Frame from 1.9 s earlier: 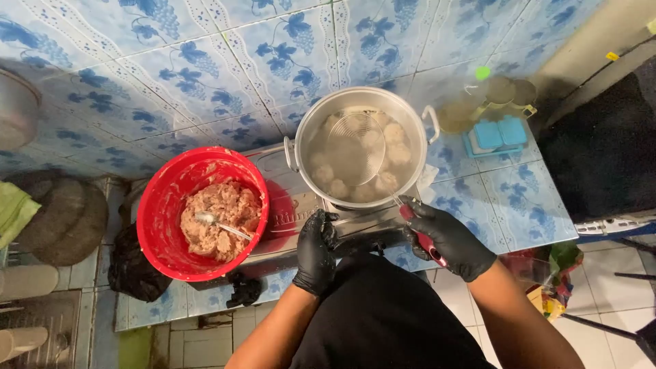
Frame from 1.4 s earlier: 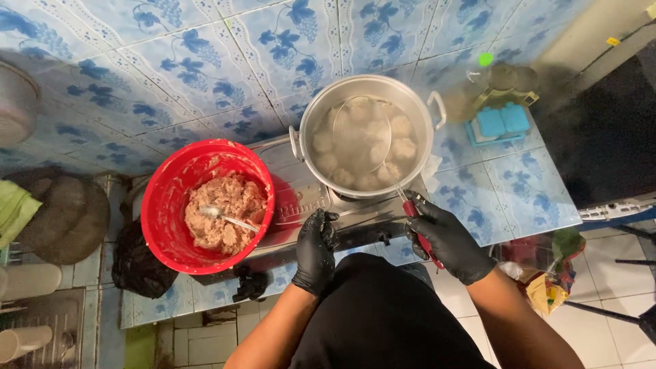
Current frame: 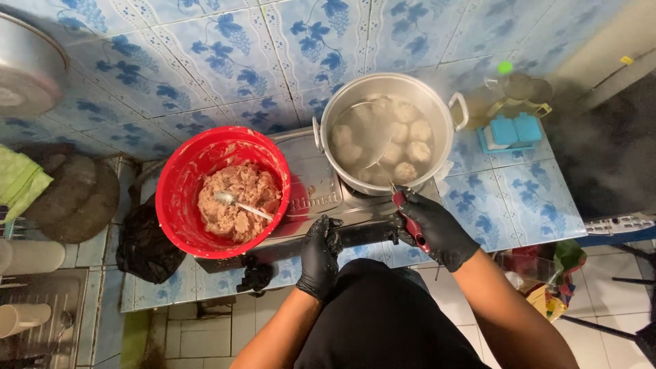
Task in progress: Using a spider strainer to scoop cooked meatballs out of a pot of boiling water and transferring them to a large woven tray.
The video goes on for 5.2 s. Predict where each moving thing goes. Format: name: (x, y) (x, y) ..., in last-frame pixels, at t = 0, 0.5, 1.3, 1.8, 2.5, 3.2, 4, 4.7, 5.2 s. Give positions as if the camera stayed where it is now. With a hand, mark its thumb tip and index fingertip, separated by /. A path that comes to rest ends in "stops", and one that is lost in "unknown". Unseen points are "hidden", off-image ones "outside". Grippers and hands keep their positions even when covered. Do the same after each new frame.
wire spider strainer with red handle: (367, 137) (380, 132) (383, 136) (380, 136) (385, 136) (378, 145) (387, 148) (392, 147) (392, 141)
large cooked meatball: hidden hidden (367, 142) (377, 131) (382, 137) (367, 149) (380, 150) (384, 149) (384, 141)
left hand: (325, 218)/(337, 224) (323, 218)/(335, 223) (321, 218)/(332, 223) (321, 221)/(330, 226) (329, 223)/(339, 230) (333, 225)/(340, 235) (333, 229)/(342, 238) (336, 228)/(336, 248) (337, 226)/(335, 244)
right hand: (400, 208)/(388, 204) (408, 212)/(406, 194) (425, 210)/(416, 201) (413, 224)/(404, 218) (425, 232)/(422, 219) (424, 247)/(416, 232) (425, 238)/(412, 235) (430, 235)/(420, 240) (431, 234)/(419, 235)

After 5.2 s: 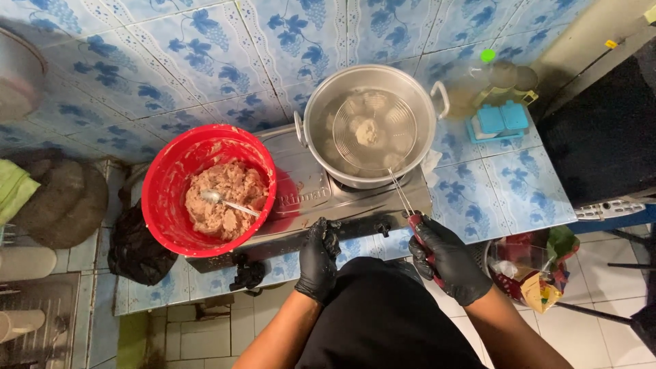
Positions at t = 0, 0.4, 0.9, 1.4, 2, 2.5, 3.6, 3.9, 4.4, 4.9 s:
wire spider strainer with red handle: (374, 132) (374, 132) (374, 132) (377, 133) (389, 137) (462, 139) outside outside outside outside
large cooked meatball: (367, 132) (367, 133) (368, 135) (370, 134) (383, 135) (451, 138) outside outside outside outside
left hand: (324, 219)/(322, 238) (323, 215)/(323, 234) (323, 214)/(332, 221) (323, 213)/(333, 218) (340, 218)/(348, 229) (387, 217)/(397, 227) outside outside outside outside
right hand: (416, 223)/(405, 225) (416, 222)/(405, 223) (413, 222)/(402, 221) (415, 223)/(405, 222) (430, 231)/(420, 235) (485, 251)/(465, 246) outside outside outside outside

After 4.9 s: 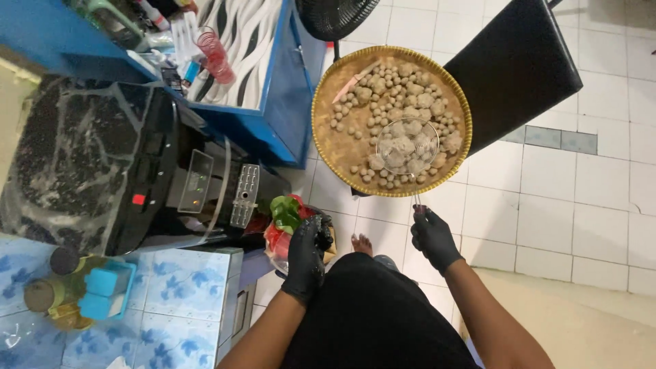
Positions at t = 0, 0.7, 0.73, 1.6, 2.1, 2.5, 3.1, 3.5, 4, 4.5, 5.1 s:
wire spider strainer with red handle: (408, 149) (434, 137) (434, 136) (419, 127) (417, 128) (418, 128) (409, 129) (339, 129) (179, 286) outside outside
left hand: (320, 219)/(324, 221) (334, 207)/(340, 204) (334, 206)/(339, 204) (351, 197)/(353, 200) (350, 195)/(353, 195) (347, 197)/(351, 196) (325, 210)/(326, 206) (289, 258)/(291, 274) outside outside outside
right hand: (414, 212)/(414, 208) (433, 196)/(436, 189) (433, 196)/(437, 188) (433, 195)/(438, 181) (435, 197)/(439, 185) (436, 198)/(440, 185) (428, 197)/(431, 181) (382, 206)/(381, 193) (286, 331)/(273, 322) outside outside

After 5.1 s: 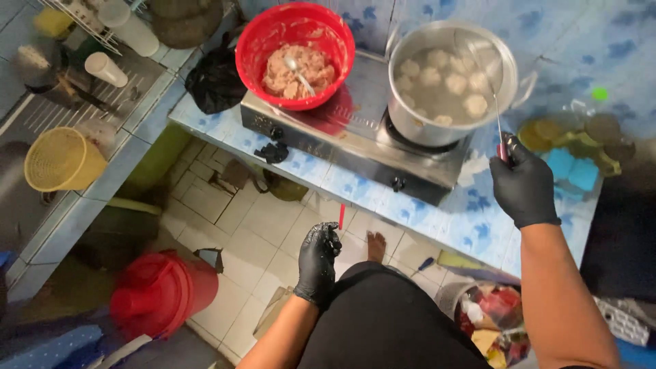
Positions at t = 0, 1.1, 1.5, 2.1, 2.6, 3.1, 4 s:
wire spider strainer with red handle: (479, 66) (479, 44) (440, 64) (434, 64) (431, 64) (436, 54) (440, 61)
left hand: (323, 228)/(335, 225) (365, 155)/(371, 153) (362, 148)/(370, 147) (361, 146)/(368, 148) (362, 147)/(369, 147) (362, 149)/(368, 149) (362, 153)/(368, 154)
right hand: (498, 159)/(504, 137) (506, 121)/(503, 102) (490, 136)/(480, 129) (473, 133)/(467, 130) (476, 133)/(466, 123) (479, 124)/(468, 118) (487, 125)/(473, 121)

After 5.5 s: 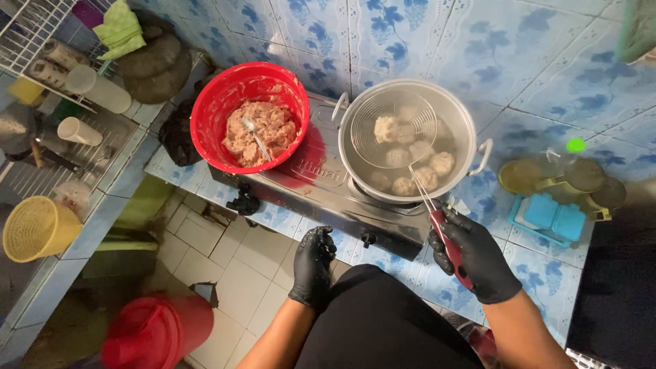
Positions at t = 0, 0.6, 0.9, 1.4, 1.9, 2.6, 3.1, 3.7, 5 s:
wire spider strainer with red handle: (394, 129) (405, 155) (409, 177) (396, 260) (461, 360) outside outside outside outside
large cooked meatball: (386, 129) (397, 157) (399, 175) (388, 256) (452, 353) outside outside outside hidden
left hand: (323, 230)/(331, 231) (341, 235)/(349, 234) (341, 244)/(349, 244) (324, 350)/(342, 319) outside outside outside outside outside
right hand: (440, 224)/(428, 212) (441, 260)/(433, 241) (431, 289)/(428, 271) outside/(409, 352) outside outside outside outside outside

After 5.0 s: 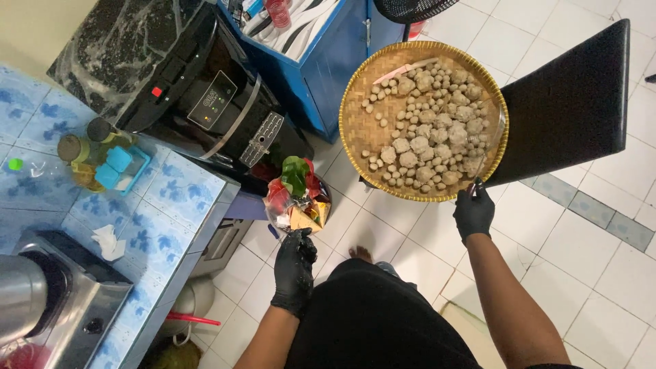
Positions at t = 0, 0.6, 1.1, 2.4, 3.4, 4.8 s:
wire spider strainer with red handle: (489, 138) (488, 131) (391, 122) outside outside outside
left hand: (300, 232)/(307, 228) (301, 235)/(309, 231) (287, 244)/(293, 241) outside outside outside
right hand: (462, 191)/(468, 184) (461, 193)/(472, 182) (404, 197)/(407, 192) outside outside outside

